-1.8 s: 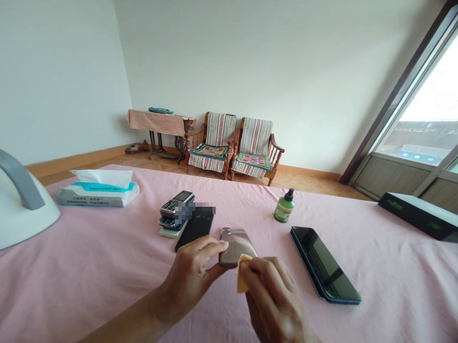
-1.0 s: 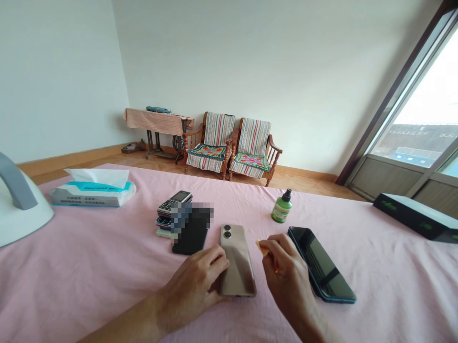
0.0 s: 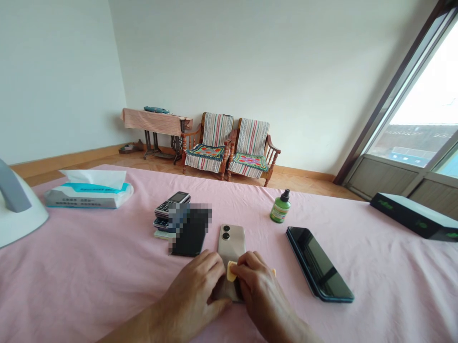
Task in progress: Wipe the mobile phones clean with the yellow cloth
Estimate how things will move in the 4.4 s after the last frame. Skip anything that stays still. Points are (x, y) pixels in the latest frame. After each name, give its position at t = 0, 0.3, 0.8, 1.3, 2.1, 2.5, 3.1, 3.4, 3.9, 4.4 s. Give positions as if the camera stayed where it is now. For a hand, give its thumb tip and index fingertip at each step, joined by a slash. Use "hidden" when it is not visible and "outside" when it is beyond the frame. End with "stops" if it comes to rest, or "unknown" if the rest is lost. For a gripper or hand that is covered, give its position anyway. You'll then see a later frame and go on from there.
gold-backed smartphone: (230, 259) (230, 262) (227, 263) (230, 263) (228, 268) (230, 262) (233, 272) (232, 267) (230, 271) (225, 268)
yellow cloth: (232, 272) (233, 248) (227, 243) (231, 236) (220, 233) (232, 230) (224, 228) (216, 241) (221, 234) (217, 242)
left hand: (222, 298)/(233, 284) (224, 301)/(233, 294) (227, 303)/(231, 296) (226, 301)/(230, 297) (225, 303)/(231, 297) (226, 303)/(231, 295) (227, 302)/(231, 295) (228, 301)/(231, 293) (225, 304)/(223, 303) (224, 304)/(223, 268)
right hand: (240, 275)/(230, 285) (238, 255)/(231, 261) (236, 247)/(227, 252) (239, 241)/(225, 238) (225, 242)/(220, 242) (233, 232)/(228, 235) (221, 241)/(217, 228) (218, 252)/(209, 245) (223, 251)/(215, 235) (224, 260)/(211, 244)

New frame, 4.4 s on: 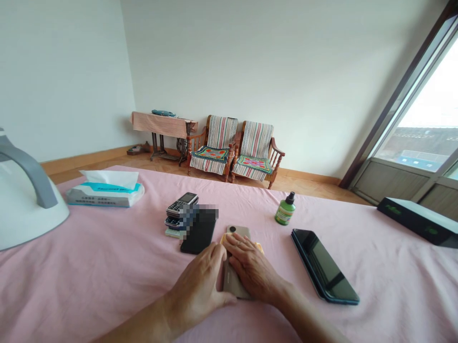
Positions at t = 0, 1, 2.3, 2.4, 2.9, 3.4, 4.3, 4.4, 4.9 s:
gold-backed smartphone: (233, 266) (237, 251) (236, 261) (236, 257) (238, 255) (238, 258) stops
yellow cloth: (225, 241) (226, 264) (233, 246) (233, 263) (226, 279) (226, 286) (255, 245) (248, 233) (249, 233)
left hand: (232, 300)/(231, 265) (229, 303)/(236, 257) (230, 304)/(235, 252) (230, 305)/(235, 253) (229, 303)/(235, 252) (230, 301)/(237, 254) (239, 309)/(243, 263) stops
right hand: (232, 258)/(219, 242) (235, 277)/(222, 282) (248, 266)/(229, 254) (248, 274)/(228, 268) (243, 294)/(218, 295) (245, 300)/(220, 311) (253, 235)/(244, 240) (252, 235)/(244, 243) (252, 233)/(243, 239)

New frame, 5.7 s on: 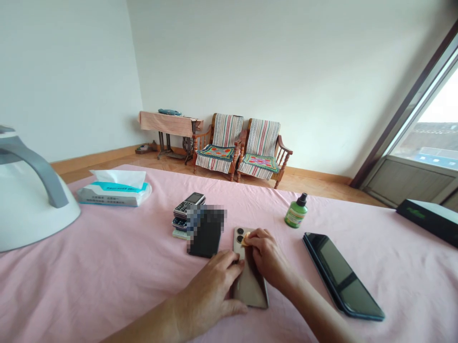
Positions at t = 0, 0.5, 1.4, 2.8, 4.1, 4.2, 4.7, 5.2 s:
yellow cloth: (246, 239) (242, 235) (244, 232) (247, 234) (259, 232) (248, 249) (260, 243) (246, 256)
right hand: (255, 247)/(242, 248) (249, 238)/(239, 243) (255, 241)/(242, 242) (256, 239)/(243, 243) (265, 255)/(253, 237) (258, 258)/(251, 237) (269, 255)/(263, 256) (265, 276)/(251, 281)

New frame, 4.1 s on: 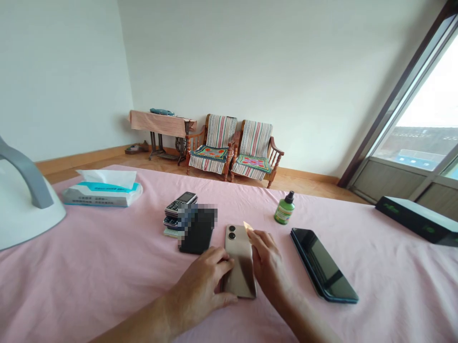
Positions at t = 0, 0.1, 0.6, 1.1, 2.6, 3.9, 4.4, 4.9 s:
gold-backed smartphone: (240, 261) (236, 263) (238, 262) (235, 264) (239, 261) (238, 256) (230, 245) (239, 253)
yellow cloth: (248, 229) (237, 246) (249, 240) (236, 252) (256, 259) (255, 257) (256, 260) (267, 256)
left hand: (237, 307)/(242, 270) (238, 308)/(242, 271) (237, 309)/(241, 268) (237, 307)/(243, 260) (239, 308)/(241, 267) (234, 292)/(245, 264) (228, 251)/(220, 252) (237, 258)/(226, 262)
right hand: (253, 250)/(242, 234) (246, 253)/(240, 234) (257, 250)/(251, 251) (253, 270)/(240, 275) (255, 254)/(255, 265) (249, 249)/(249, 259) (249, 250)/(253, 262) (267, 251)/(268, 259)

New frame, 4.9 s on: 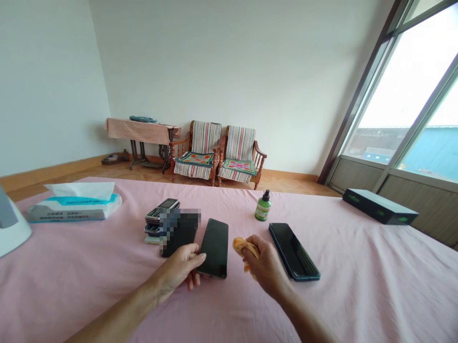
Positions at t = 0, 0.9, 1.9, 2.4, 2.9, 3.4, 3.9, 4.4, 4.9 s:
gold-backed smartphone: (214, 248) (295, 245) (297, 249) stops
yellow cloth: (243, 250) (308, 239) (305, 235) (281, 233) (230, 247) (247, 237) (246, 242) (247, 236) (227, 236)
black-backed smartphone: (181, 234) (181, 234) (181, 234) (181, 234) (184, 229) (217, 248) (242, 272) (242, 271) (238, 270)
left hand: (215, 254)/(207, 261) (302, 248)/(294, 253) (310, 279)/(292, 249) (211, 256)/(210, 227) (184, 251)/(189, 227) (210, 272)/(216, 233) (240, 313)/(246, 291) (242, 309)/(242, 290) (237, 303)/(241, 287)
right hand: (243, 245)/(244, 252) (306, 235)/(303, 240) (304, 233)/(302, 238) (279, 232)/(278, 234) (228, 245)/(228, 254) (246, 235)/(244, 240) (251, 245)/(244, 249) (251, 238)/(244, 242) (228, 236)/(221, 238)

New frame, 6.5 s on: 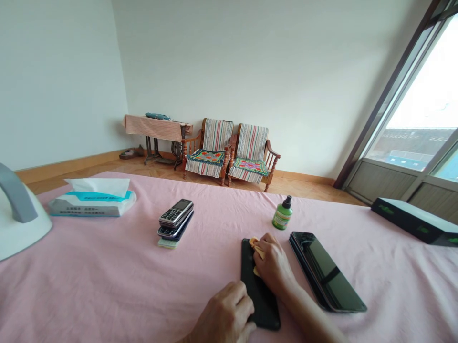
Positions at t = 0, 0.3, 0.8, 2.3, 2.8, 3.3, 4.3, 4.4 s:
yellow cloth: (256, 249) (243, 246) (252, 251) (261, 252) (253, 254) (248, 250) (258, 248) (255, 243)
black-backed smartphone: (259, 285) (259, 291) (259, 289) (258, 284) (251, 273) stops
left hand: (246, 330)/(251, 325) (248, 330)/(253, 326) (248, 331)/(254, 323) (248, 325)/(255, 321) (240, 315)/(255, 312) (240, 313)/(253, 315) (240, 309)/(253, 315) (241, 309)/(253, 314)
right hand: (259, 250)/(251, 253) (251, 248)/(243, 252) (258, 254)/(249, 258) (265, 254)/(258, 259) (259, 256)/(253, 262) (255, 255)/(247, 262) (262, 250)/(252, 253) (263, 248)/(251, 249)

